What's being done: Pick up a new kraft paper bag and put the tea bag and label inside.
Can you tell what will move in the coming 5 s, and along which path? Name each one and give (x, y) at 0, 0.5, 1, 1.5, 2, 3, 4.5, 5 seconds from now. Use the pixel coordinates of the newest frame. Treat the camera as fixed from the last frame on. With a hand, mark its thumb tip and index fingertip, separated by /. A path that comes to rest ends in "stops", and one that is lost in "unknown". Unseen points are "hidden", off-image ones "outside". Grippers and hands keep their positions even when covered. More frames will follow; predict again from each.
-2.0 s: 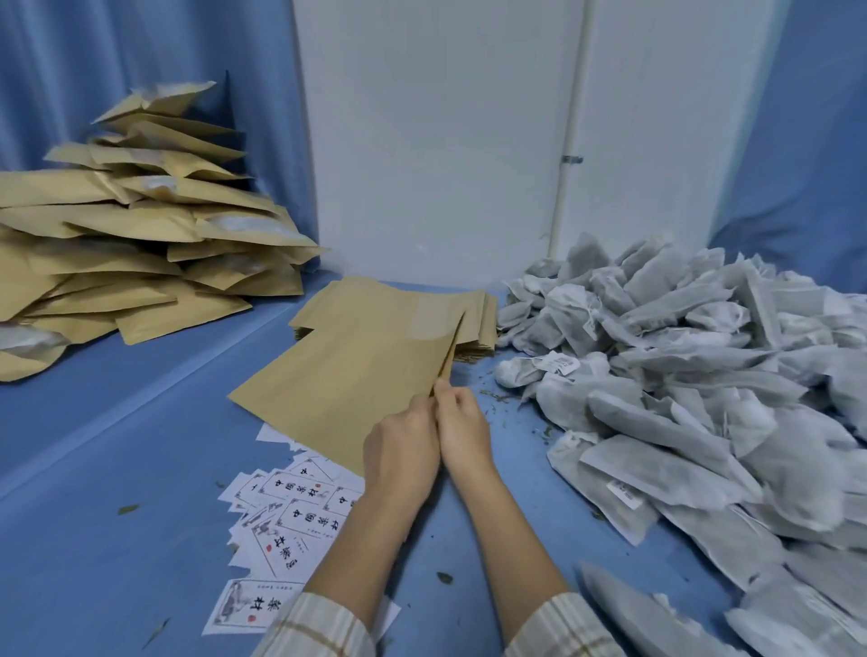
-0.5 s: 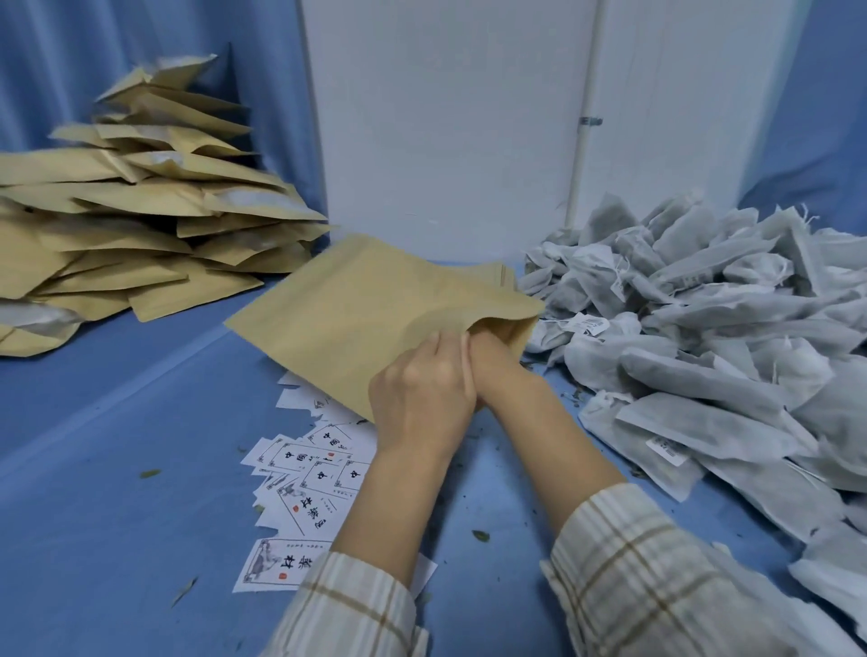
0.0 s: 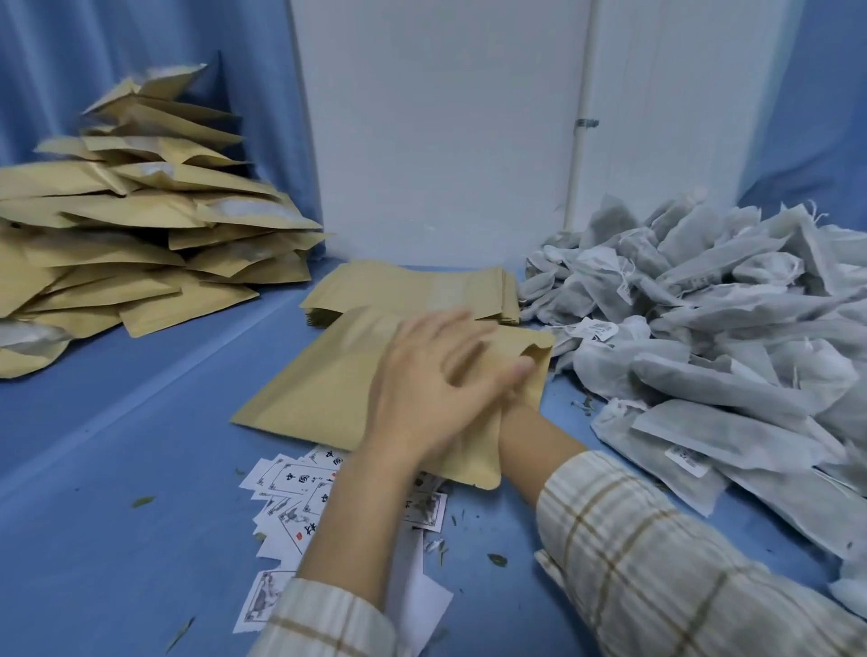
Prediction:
kraft paper bag with window: (376, 363) (369, 389) (400, 480) (424, 517) (480, 487) (546, 565) outside (517, 558)
white tea bag: (744, 596) (744, 596) (744, 596) (692, 484) hidden hidden hidden hidden
white tea bag: hidden hidden outside outside outside outside outside (837, 471)

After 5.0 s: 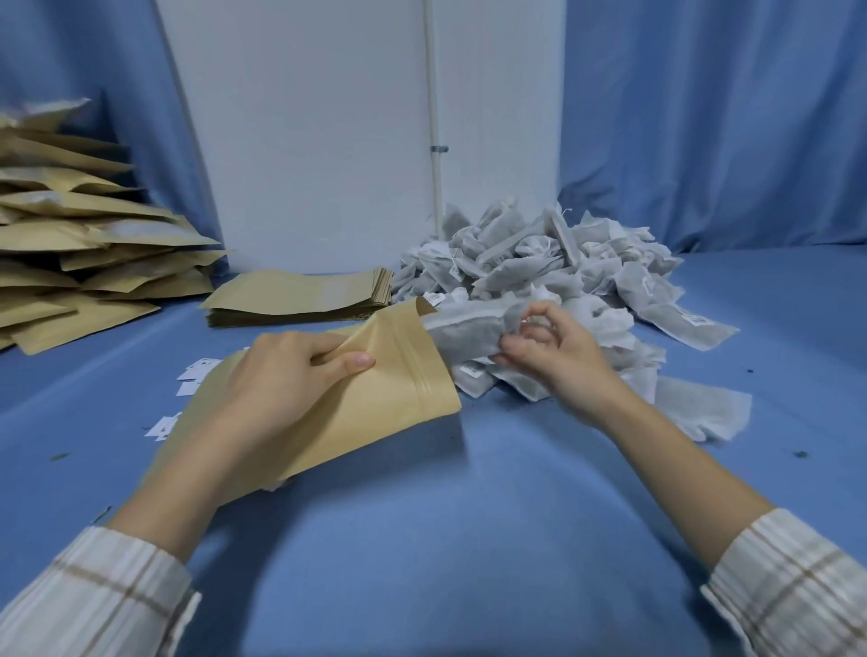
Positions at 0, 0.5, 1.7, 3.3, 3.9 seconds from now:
kraft paper bag with window: (318, 404) (281, 359) (308, 371) (230, 359) (124, 399)
left hand: (371, 346)/(367, 362) (378, 331)/(363, 346) (367, 331)/(360, 345) (289, 314)/(298, 320) (199, 343)/(204, 340)
right hand: (499, 346)/(510, 323) (406, 387)/(401, 388) (393, 389)/(385, 389) unknown

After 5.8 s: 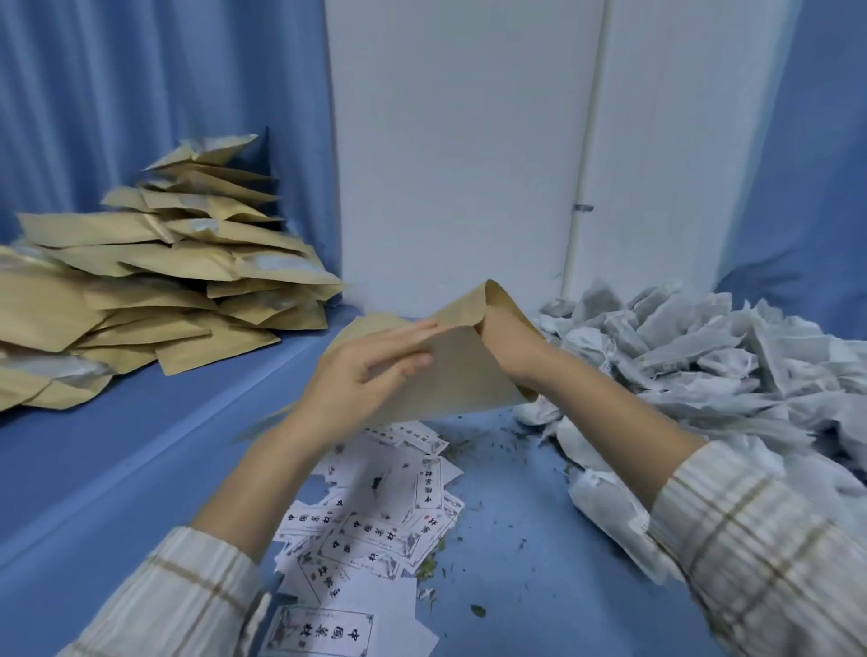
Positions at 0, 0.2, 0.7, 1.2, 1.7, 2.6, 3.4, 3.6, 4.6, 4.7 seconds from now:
kraft paper bag with window: (406, 373) (412, 301) (487, 302) (522, 368) (536, 393) (531, 387) (552, 381) (554, 386) (539, 391) (536, 390)
left hand: (436, 357)/(455, 328) (378, 247)/(394, 243) (423, 164)/(438, 179) (453, 242)/(448, 244) (465, 243)/(451, 276) (438, 249)/(422, 289) (446, 225)/(476, 244) (441, 225)/(471, 229) (451, 247)/(440, 289) (448, 246)/(429, 286)
right hand: (443, 340)/(444, 356) (498, 220)/(489, 270) (547, 157)/(571, 182) (546, 238)/(571, 219) (482, 268)/(495, 270) (468, 224)/(519, 265) (435, 194)/(479, 248) (429, 200)/(478, 245) (552, 208)/(593, 254) (557, 212)/(604, 256)

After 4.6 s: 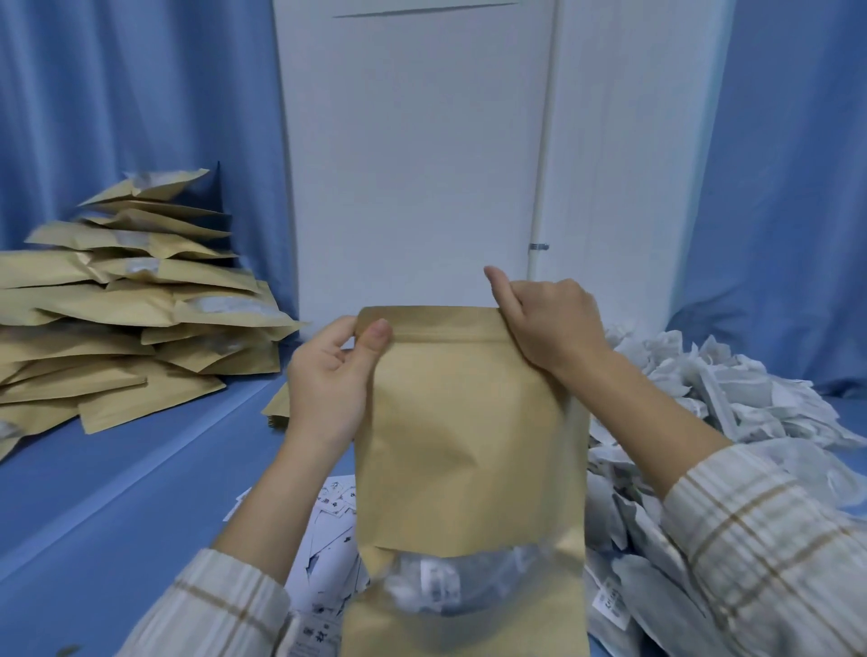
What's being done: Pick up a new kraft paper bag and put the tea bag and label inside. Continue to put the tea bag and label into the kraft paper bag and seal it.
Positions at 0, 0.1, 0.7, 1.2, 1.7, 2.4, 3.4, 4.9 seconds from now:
kraft paper bag with window: (470, 481) (468, 479) (484, 474) (464, 472) (449, 483) (277, 445) outside hidden
kraft paper bag with window: (278, 402) (278, 402) (278, 402) (278, 402) (278, 402) (278, 402) (278, 402) (329, 404)
left hand: (380, 314)/(371, 356) (376, 314)/(361, 351) (431, 331)/(424, 330) (396, 326)/(389, 335) (369, 380)/(369, 368) (163, 527)/(225, 504) (158, 447)/(170, 434) (279, 473)/(340, 411)
right hand: (490, 267)/(534, 315) (496, 271)/(545, 318) (439, 277)/(492, 322) (499, 262)/(548, 322) (509, 454)/(497, 440) (367, 420)/(368, 411) (105, 424)/(96, 432) (423, 404)/(405, 415)

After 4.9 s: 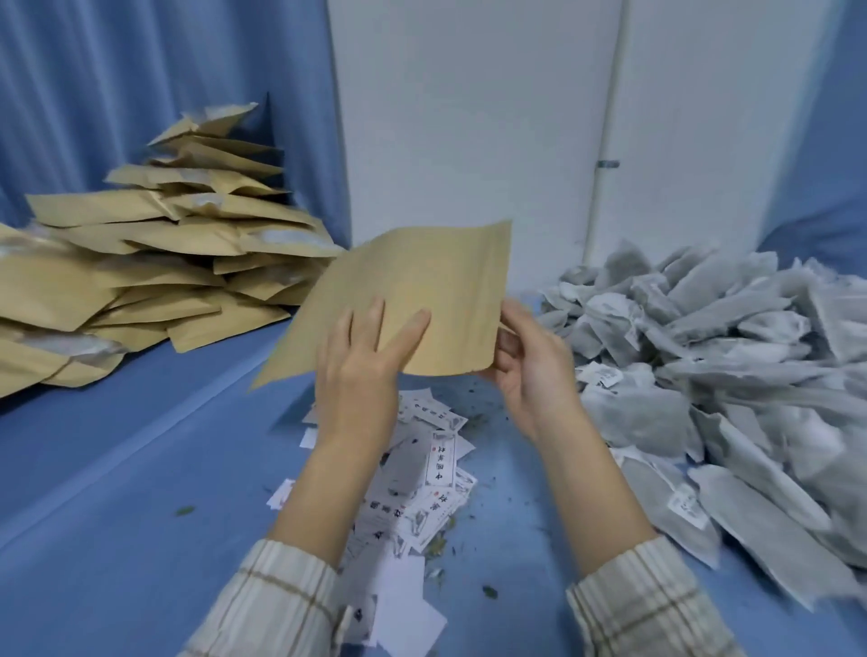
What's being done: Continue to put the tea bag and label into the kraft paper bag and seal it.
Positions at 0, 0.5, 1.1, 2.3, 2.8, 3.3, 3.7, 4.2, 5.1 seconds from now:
kraft paper bag with window: (400, 301) (363, 434) (371, 441) (422, 396) (467, 414) (405, 412) (404, 427) (415, 424) (390, 402)
white tea bag: (639, 420) (639, 420) (639, 420) (639, 420) (639, 420) (639, 420) (610, 414) (592, 413) hidden
white tea bag: (610, 377) (610, 377) (610, 377) (610, 377) (610, 377) (610, 377) (610, 377) (597, 385) (580, 395)
left hand: (356, 365)/(410, 310) (470, 398)/(449, 394) (443, 389)/(456, 432) (497, 454)/(505, 457) (566, 407)/(544, 438) (520, 400)/(517, 367) (490, 382)/(482, 363) (497, 387)/(501, 368) (483, 374)/(479, 352)
right hand: (494, 302)/(476, 312) (476, 428)/(478, 428) (458, 415)/(448, 417) (511, 427)/(519, 438) (520, 404)/(506, 396) (539, 411)/(509, 425) (614, 404)/(626, 381) (576, 409)/(586, 387) (623, 389)/(604, 369)

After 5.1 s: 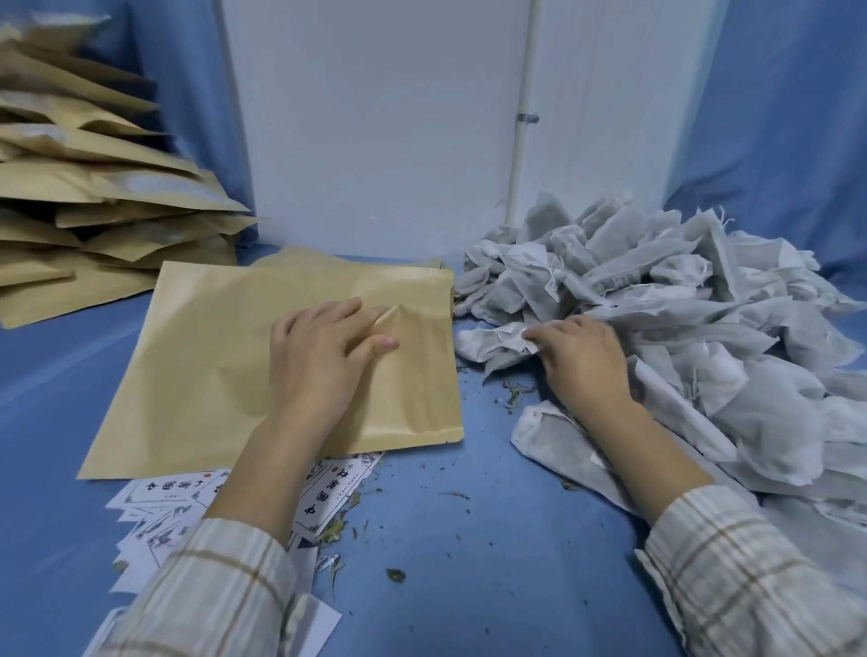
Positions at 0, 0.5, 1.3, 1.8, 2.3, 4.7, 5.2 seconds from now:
kraft paper bag with window: (278, 366) (304, 369) (337, 359) (356, 365) (341, 390) (222, 361) (93, 421)
white tea bag with tag: (566, 451) (566, 451) hidden hidden (590, 471) hidden hidden
left hand: (390, 326)/(387, 302) (395, 322)/(393, 297) (432, 343)/(431, 321) (436, 342)/(438, 313) (438, 351)/(450, 322) (340, 317)/(348, 301) (196, 351)/(202, 345)
right hand: (543, 339)/(525, 321) (511, 310)/(492, 306) (425, 363)/(423, 373) (423, 368)/(420, 386) (530, 427)/(527, 393) unknown

